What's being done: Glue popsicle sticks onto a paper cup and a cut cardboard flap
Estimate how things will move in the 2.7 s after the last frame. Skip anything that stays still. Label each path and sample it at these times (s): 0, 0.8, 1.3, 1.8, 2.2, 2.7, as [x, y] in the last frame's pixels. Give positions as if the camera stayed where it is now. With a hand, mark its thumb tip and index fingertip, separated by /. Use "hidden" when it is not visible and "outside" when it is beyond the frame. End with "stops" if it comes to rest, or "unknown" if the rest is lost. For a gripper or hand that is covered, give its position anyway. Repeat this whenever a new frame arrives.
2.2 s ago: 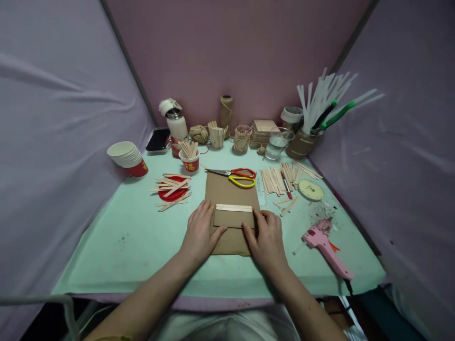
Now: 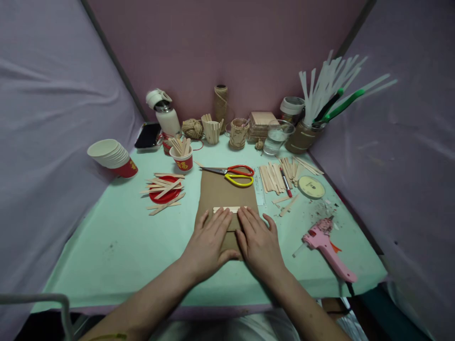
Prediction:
left hand: [240, 253]/[234, 214] [227, 236]/[227, 211] [226, 234]/[229, 216] [224, 231]/[225, 212] [222, 230]/[225, 214] [221, 228]/[224, 219]
right hand: [239, 229]/[237, 211] [252, 222]/[251, 207] [245, 226]/[240, 214] [280, 208]/[279, 205] [280, 196]/[281, 192] [257, 224]/[257, 234]

